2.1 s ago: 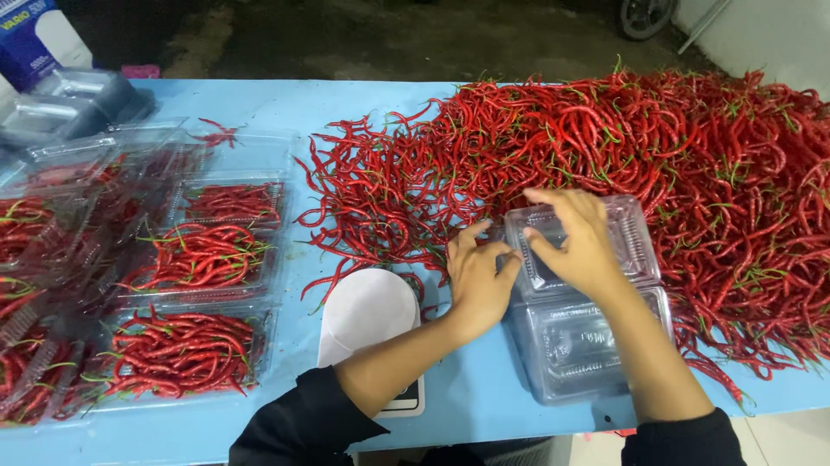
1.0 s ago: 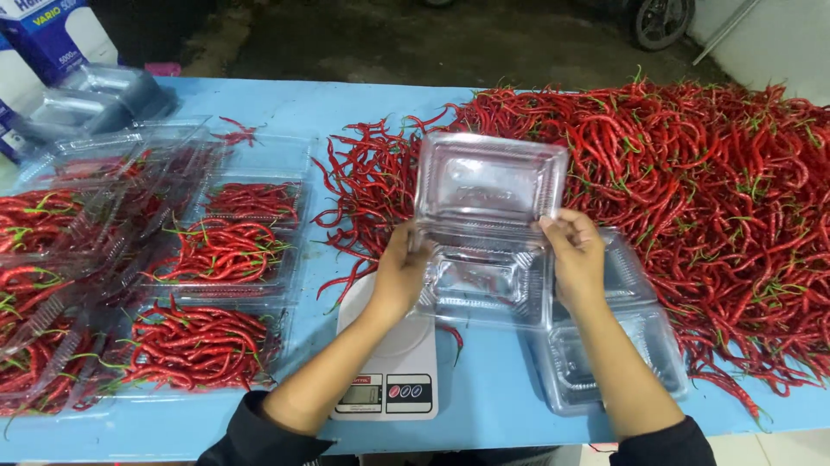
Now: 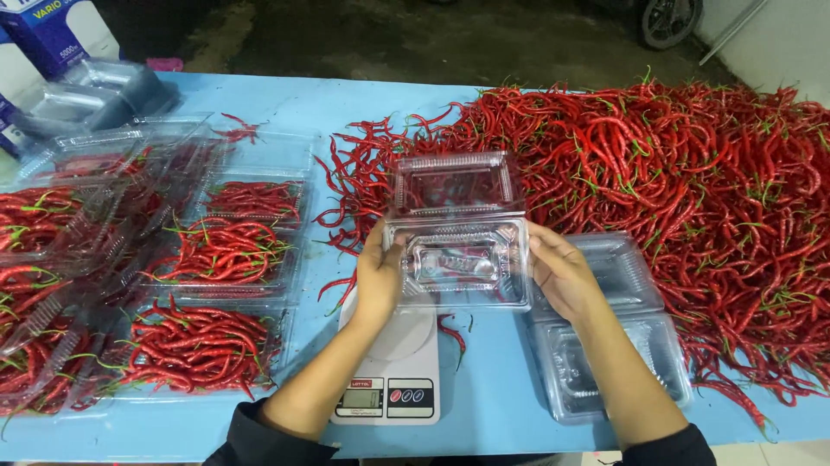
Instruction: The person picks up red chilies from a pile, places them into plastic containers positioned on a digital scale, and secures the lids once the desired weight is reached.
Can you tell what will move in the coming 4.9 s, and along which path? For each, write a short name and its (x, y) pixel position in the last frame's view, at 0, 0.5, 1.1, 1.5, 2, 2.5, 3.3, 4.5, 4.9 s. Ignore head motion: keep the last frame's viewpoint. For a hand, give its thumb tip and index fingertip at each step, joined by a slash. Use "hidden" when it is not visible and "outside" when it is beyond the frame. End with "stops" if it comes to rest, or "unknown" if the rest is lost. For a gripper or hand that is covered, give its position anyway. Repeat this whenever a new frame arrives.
clear plastic clamshell container: (456, 228) (456, 222) (456, 222) (457, 223) (450, 224) (446, 222) (457, 228) (455, 222) (438, 213)
clear plastic clamshell container: (456, 229) (455, 223) (456, 224) (456, 224) (450, 226) (445, 224) (456, 230) (456, 224) (490, 226)
left hand: (401, 235)/(394, 211) (400, 236)/(388, 210) (406, 236)/(394, 212) (408, 236)/(395, 212) (394, 240)/(381, 218) (390, 235)/(380, 213) (404, 238)/(394, 212) (489, 328)/(491, 280) (420, 274)/(421, 251)
right hand: (531, 239)/(519, 221) (528, 244)/(516, 224) (529, 244)/(517, 223) (528, 245)/(516, 223) (513, 260)/(512, 226) (514, 261)/(510, 222) (510, 276)/(508, 230) (506, 279)/(500, 248) (542, 257)/(540, 220)

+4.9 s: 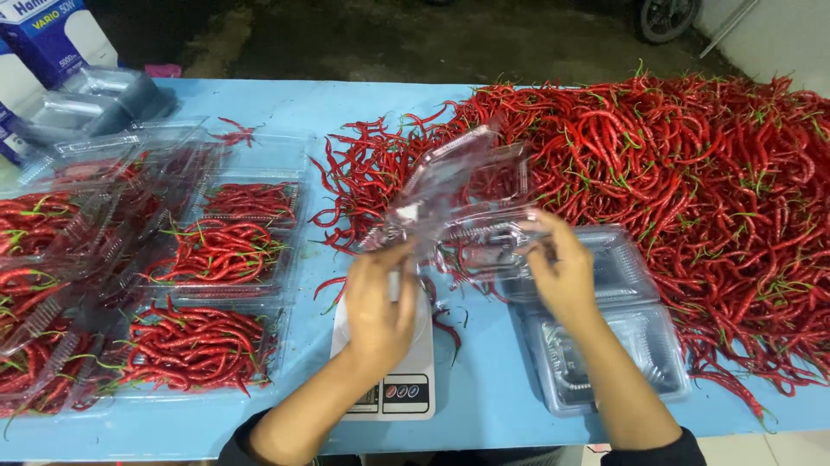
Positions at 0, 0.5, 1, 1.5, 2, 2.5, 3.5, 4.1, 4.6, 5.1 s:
clear plastic clamshell container: (425, 207) (409, 261) (436, 273) (387, 274) (376, 274) (385, 269) (383, 271) (384, 270) (382, 269) (376, 268)
clear plastic clamshell container: (482, 220) (555, 281) (595, 313) (576, 309) (519, 304) stops
curved red chili with stem: hidden hidden hidden hidden hidden (482, 234) (390, 305) stops
left hand: (409, 267)/(410, 244) (450, 308)/(461, 294) (486, 348)/(504, 341) (441, 357)/(457, 332) (366, 307)/(344, 271) (340, 305)/(318, 263) (340, 298)/(324, 258) (336, 300)/(323, 260) stops
right hand: (534, 250)/(530, 213) (603, 280)/(607, 231) (670, 331)/(657, 279) (540, 333)/(525, 285) (477, 257)/(476, 246) (487, 210)/(487, 205) (405, 303)/(395, 300) (420, 279)/(415, 275) (421, 202)/(422, 199) (385, 202)/(394, 165)

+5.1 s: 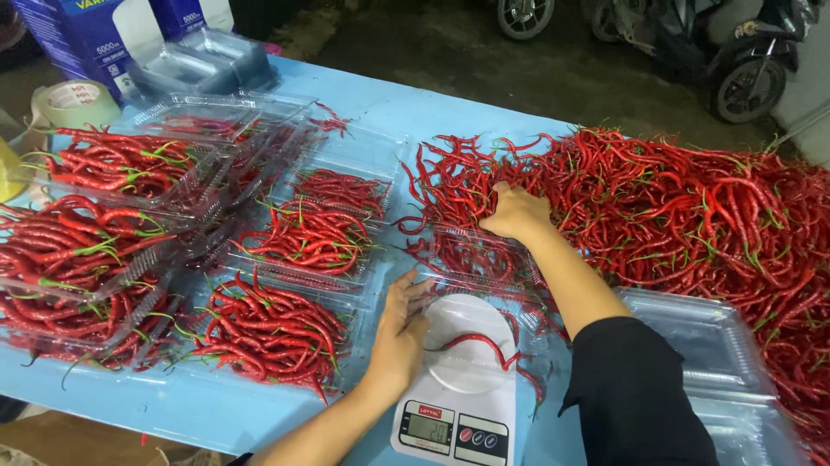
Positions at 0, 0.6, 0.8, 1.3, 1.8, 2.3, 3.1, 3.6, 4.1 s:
long red chili: hidden hidden hidden hidden (620, 216) (532, 297) (463, 309) stops
right hand: (481, 224)/(496, 188) (544, 232)/(549, 231) (574, 266)/(589, 270) (578, 259)/(559, 237) (628, 217)/(622, 202) (530, 279)/(521, 264) (505, 322)/(507, 318) (576, 264)/(573, 261) (548, 267)/(550, 253)

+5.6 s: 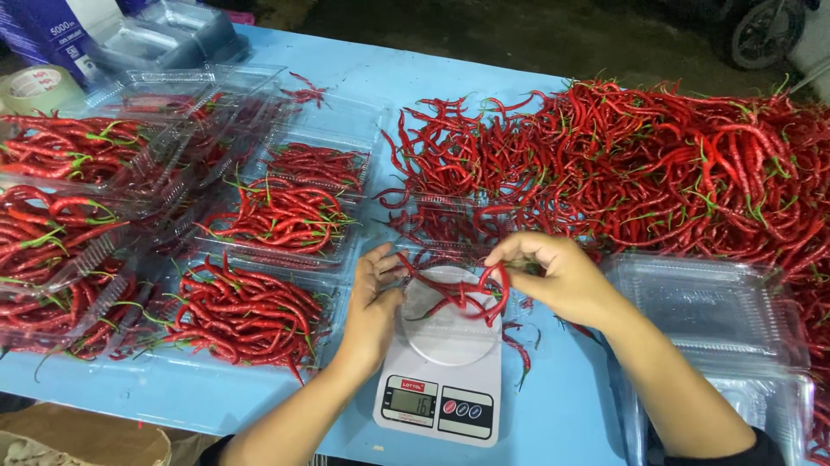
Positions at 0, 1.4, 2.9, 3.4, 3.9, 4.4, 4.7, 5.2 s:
curled red chili: (501, 277) (477, 281) (474, 265) (474, 265) (474, 265) (468, 269) stops
left hand: (398, 299)/(387, 247) (396, 301)/(396, 249) (415, 310)/(397, 249) (414, 308)/(396, 247) (411, 309)/(397, 249) (404, 307)/(396, 249) stops
right hand: (496, 277)/(488, 267) (505, 301)/(503, 304) (502, 327)/(508, 325) (514, 305)/(516, 304) (501, 302)/(501, 297) (498, 282)/(482, 272) (542, 222)/(534, 213) (503, 214)/(495, 204)

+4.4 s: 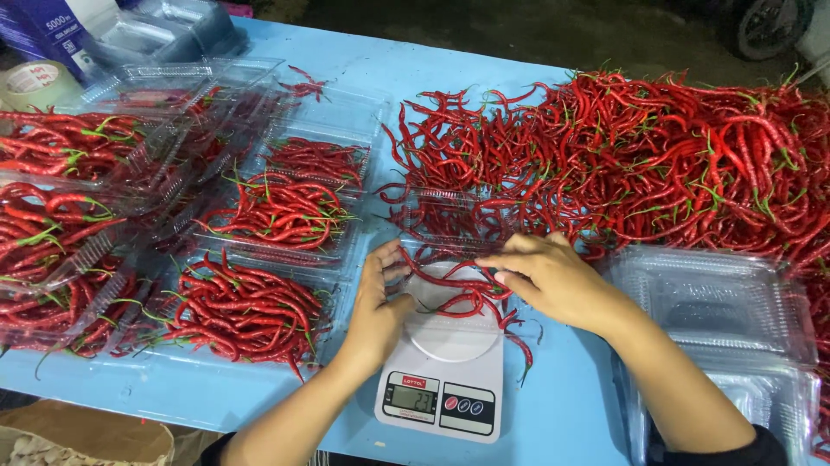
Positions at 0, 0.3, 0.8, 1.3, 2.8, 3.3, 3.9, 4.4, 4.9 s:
small red chili: hidden hidden hidden (502, 209) (468, 280) stops
long thin red chili: hidden hidden hidden hidden hidden hidden (545, 202) (450, 257) (449, 284)
left hand: (406, 303)/(397, 245) (403, 303)/(396, 244) (399, 301)/(396, 244) (397, 301)/(395, 245) (405, 304)/(397, 244) (402, 300)/(393, 244) (398, 301)/(392, 244) (397, 285)/(395, 244) (395, 294)/(395, 243)
right hand: (500, 276)/(485, 267) (544, 215)/(536, 207) (505, 207)/(497, 198) (514, 218)/(513, 212) (482, 280)/(480, 275) (569, 236)/(564, 233) (576, 209)/(582, 202) (485, 288)/(477, 274) (480, 297)/(475, 293)

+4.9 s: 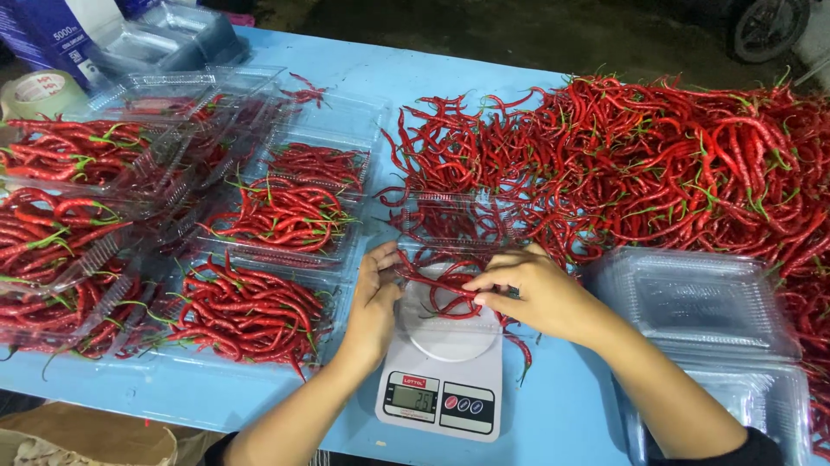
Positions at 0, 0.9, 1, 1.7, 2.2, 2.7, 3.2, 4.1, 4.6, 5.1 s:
long thin red chili: (447, 283) (458, 322) stops
bent red chili: hidden hidden hidden (535, 224) (591, 184) (485, 264) (472, 311) stops
short red chili: hidden hidden hidden hidden hidden hidden hidden (545, 247) (488, 263) (486, 284)
left hand: (396, 295)/(395, 245) (407, 299)/(393, 246) (408, 297)/(395, 247) (400, 297)/(394, 247) (398, 297)/(393, 247) (393, 300)/(390, 247) (394, 298)/(392, 248) (407, 291)/(394, 242) (405, 289)/(410, 252) (406, 290)/(411, 255)
right hand: (479, 297)/(474, 293) (501, 275)/(492, 270) (524, 248)/(519, 239) (548, 245)/(540, 234) (572, 206)/(581, 202) (492, 285)/(476, 270) (486, 310)/(485, 311) (543, 255)/(552, 259) (509, 270)/(500, 264) (542, 233)/(535, 233)

